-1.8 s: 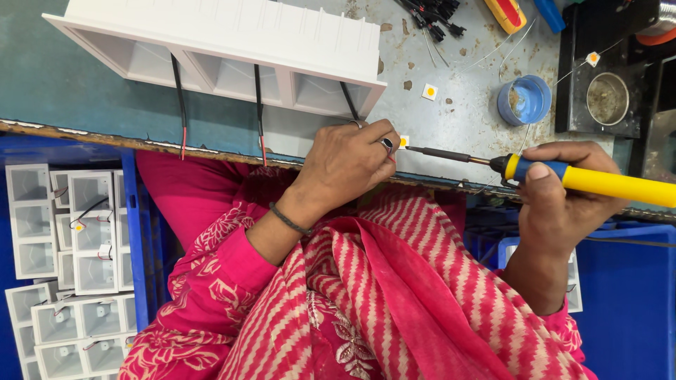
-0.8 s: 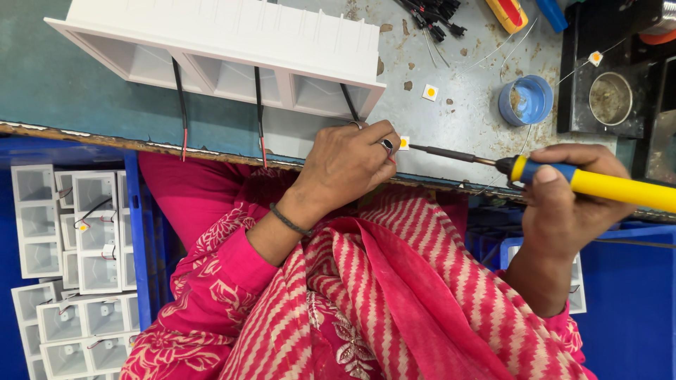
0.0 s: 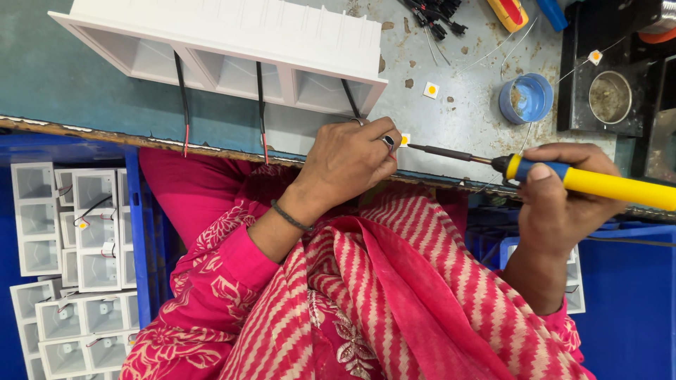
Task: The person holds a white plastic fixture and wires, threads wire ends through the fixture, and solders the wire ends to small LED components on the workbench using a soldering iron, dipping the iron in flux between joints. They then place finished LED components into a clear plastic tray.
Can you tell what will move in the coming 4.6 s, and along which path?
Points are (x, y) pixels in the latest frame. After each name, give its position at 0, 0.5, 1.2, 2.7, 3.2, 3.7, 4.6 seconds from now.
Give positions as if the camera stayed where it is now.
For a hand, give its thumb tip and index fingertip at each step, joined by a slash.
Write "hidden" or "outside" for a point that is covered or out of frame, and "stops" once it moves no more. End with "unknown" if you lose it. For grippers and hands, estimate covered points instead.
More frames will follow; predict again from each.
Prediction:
yellow and blue soldering iron: (549, 173) (484, 134) (450, 113) (454, 109) (453, 106) (484, 134) (524, 189)
white three-compartment plastic fixture: (226, 51) (226, 51) (242, 46) (232, 52) stops
black cable with red and black leads: (351, 99) (350, 96) (354, 68) (354, 85) (351, 84) (353, 84) (356, 84)
left hand: (391, 157)/(383, 151) (391, 156)/(386, 149) (390, 136)/(394, 131) (388, 157)/(384, 145) (378, 149)/(373, 143) (379, 147)/(380, 140) (382, 149)/(372, 147)
right hand: (542, 164)/(541, 162) (468, 146)/(475, 123) (403, 149)/(431, 111) (401, 145)/(439, 106) (398, 144)/(439, 104) (445, 150)/(479, 120) (513, 174)/(517, 170)

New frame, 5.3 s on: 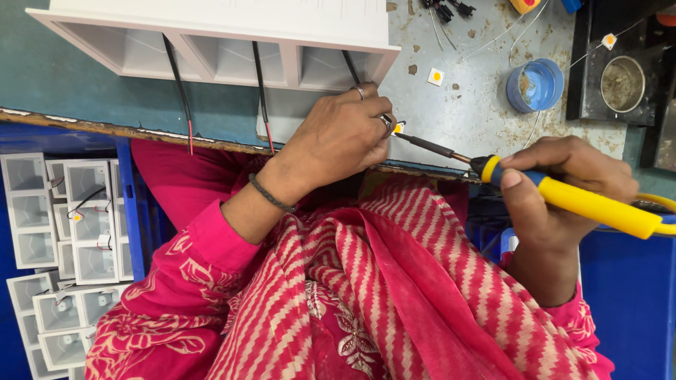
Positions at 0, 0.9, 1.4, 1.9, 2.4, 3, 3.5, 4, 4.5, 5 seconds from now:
yellow and blue soldering iron: (525, 180) (513, 177) (549, 183) (624, 185) (611, 178) (562, 105) (496, 95) (491, 117) (639, 97) (613, 73)
white three-compartment plastic fixture: (221, 33) (221, 33) (221, 33) (221, 33) (239, 35) (317, 43) stops
square white LED chip with yellow center: (397, 129) (397, 129) (397, 129) (397, 129) (390, 96) (440, 91) stops
square white LED chip with yellow center: (435, 77) (435, 77) (435, 77) (435, 77) (435, 77) (435, 77) (448, 88) (430, 120) (415, 126) (415, 126)
black cable with red and black leads: (352, 69) (350, 69) (350, 69) (373, 60) (402, 49) stops
black cable with red and black leads: (261, 90) (261, 90) (261, 90) (261, 90) (261, 90) (288, 46) (326, 66) (336, 69) (339, 65) (334, 70)
left hand: (378, 138)/(365, 138) (376, 142)/(367, 139) (377, 141)/(366, 139) (373, 93)/(349, 85) (315, 28)/(315, 20) (338, 67)/(336, 61) (382, 90)/(384, 86) (388, 104)/(387, 98) (391, 98)/(388, 95) (389, 97)/(387, 93)
right hand: (509, 165)/(517, 164) (496, 162)/(505, 155) (541, 172)/(547, 169) (641, 193)/(628, 179) (632, 188)/(616, 173) (559, 131)/(570, 86) (463, 119)/(475, 95) (443, 139)/(471, 114) (524, 118)/(614, 87) (496, 107)/(592, 64)

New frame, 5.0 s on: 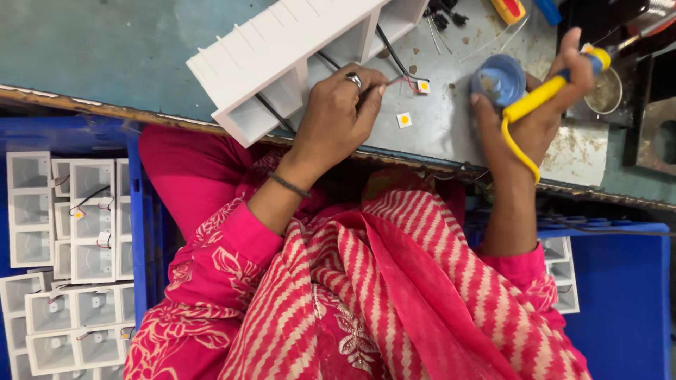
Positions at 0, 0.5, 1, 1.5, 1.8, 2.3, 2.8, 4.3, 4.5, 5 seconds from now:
yellow and blue soldering iron: (576, 72) (512, 77) (500, 83) (485, 100) (478, 106) (477, 104) (493, 93) (499, 108) (493, 116) (483, 124)
small blue flux cup: (499, 81) (435, 74) (422, 79) (410, 89) (407, 90) (406, 88) (418, 82) (426, 82) (424, 86) (421, 90)
left hand: (379, 89)/(378, 86) (382, 98)/(377, 91) (385, 95)/(379, 94) (382, 106)/(375, 99) (383, 110)/(375, 103) (379, 107)/(373, 101) (384, 104)/(375, 95) (383, 108)/(375, 102) stops
right hand: (478, 106)/(557, 63) (420, 107)/(488, 77) (410, 109)/(475, 77) (401, 117)/(457, 99) (399, 119)/(451, 103) (398, 118)/(450, 100) (404, 112)/(467, 89) (409, 113)/(475, 102) (408, 112)/(466, 108) (407, 114)/(459, 114)

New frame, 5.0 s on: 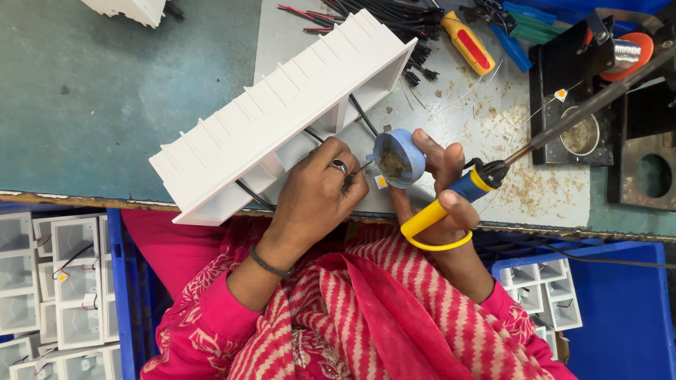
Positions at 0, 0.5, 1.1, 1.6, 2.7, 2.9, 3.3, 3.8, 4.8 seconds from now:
yellow and blue soldering iron: (465, 191) (453, 191) (449, 194) (493, 155) (481, 160) (481, 160) (554, 169) (557, 181) (425, 166)
square white LED chip with yellow center: (381, 182) (381, 182) (381, 182) (381, 182) (381, 182) (381, 182) (381, 182) (381, 182) (362, 183)
small blue flux cup: (398, 158) (394, 159) (392, 161) (408, 158) (401, 163) (401, 163) (468, 149) (490, 156) (490, 156)
black cable with red and black leads: (314, 136) (314, 136) (314, 135) (317, 133) (317, 134) (317, 134) (315, 138) (310, 144) (311, 155)
left hand: (360, 174)/(349, 172) (358, 174)/(350, 172) (357, 172)/(347, 174) (360, 173)/(352, 169) (360, 175)/(353, 171) (358, 173)/(352, 170) (364, 172)/(352, 174) (359, 184)/(351, 183) (351, 205)/(342, 195)
right hand: (388, 175)/(438, 189) (385, 175)/(428, 191) (382, 183)/(423, 193) (403, 184)/(482, 158) (399, 187)/(465, 167) (396, 186)/(466, 166) (448, 172)/(549, 164) (456, 182)/(535, 174) (370, 187)/(402, 168)

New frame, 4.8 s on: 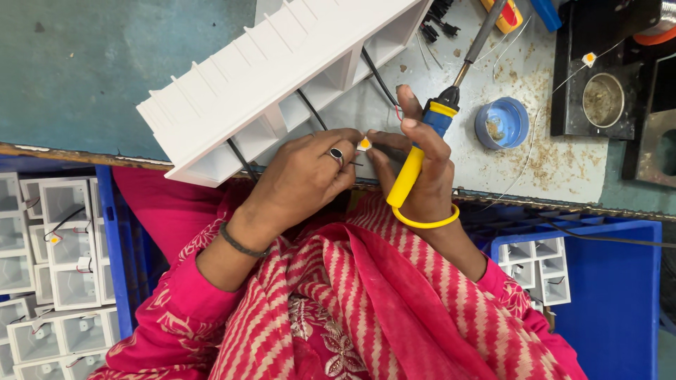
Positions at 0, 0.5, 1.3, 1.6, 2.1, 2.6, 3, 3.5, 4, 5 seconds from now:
yellow and blue soldering iron: (432, 127) (551, 151) (661, 124) (657, 117) (608, 97) (567, 79) (575, 83) (590, 147) (506, 160) (495, 168)
black cable with red and black leads: (313, 111) (313, 106) (319, 105) (320, 103) (319, 102) (317, 100) (318, 99) (318, 97) (315, 101) (319, 103)
left hand: (352, 167)/(343, 155) (347, 161)/(353, 145) (350, 157)/(353, 146) (351, 155)/(355, 143) (350, 155)/(353, 142) (349, 154)/(356, 137) (348, 153)/(354, 138) (347, 153)/(349, 139) (347, 156)/(352, 137) (351, 158)/(352, 144)
right hand: (372, 150)/(409, 127) (531, 173)/(558, 132) outside/(668, 132) outside/(664, 116) (603, 80)/(606, 82) (548, 76)/(553, 71) (556, 76)/(564, 68) (582, 130)/(589, 124) (492, 148)/(493, 148) (473, 157)/(480, 157)

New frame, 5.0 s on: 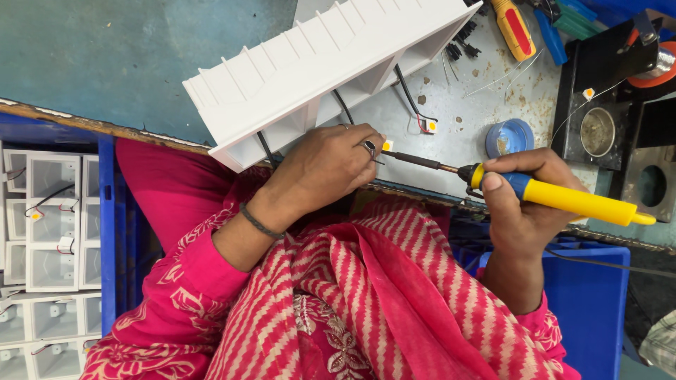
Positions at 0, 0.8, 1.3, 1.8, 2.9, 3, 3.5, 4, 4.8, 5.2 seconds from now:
yellow and blue soldering iron: (510, 185) (507, 189) (515, 189) (514, 187) (496, 158) (470, 144) (447, 141) (445, 127) (439, 128) (441, 122)
black cable with red and black leads: (344, 108) (345, 109) (345, 108) (344, 107) (340, 92) (342, 92) (349, 83) (344, 89) (338, 92) (335, 93)
left hand: (370, 164)/(373, 150) (372, 162)/(368, 155) (372, 161)/(369, 154) (374, 159)/(368, 154) (376, 157)/(371, 150) (375, 157)/(370, 150) (389, 141)/(387, 136) (383, 154)/(392, 144) (370, 154)/(365, 148) (371, 154)/(367, 148)
right hand: (491, 173)/(496, 173) (487, 176)/(493, 176) (494, 177)/(502, 176) (491, 175)/(500, 170) (477, 166)/(494, 142) (448, 153)/(457, 140) (401, 158)/(430, 141) (398, 147)/(429, 124) (390, 146)/(422, 124) (390, 144)/(427, 120)

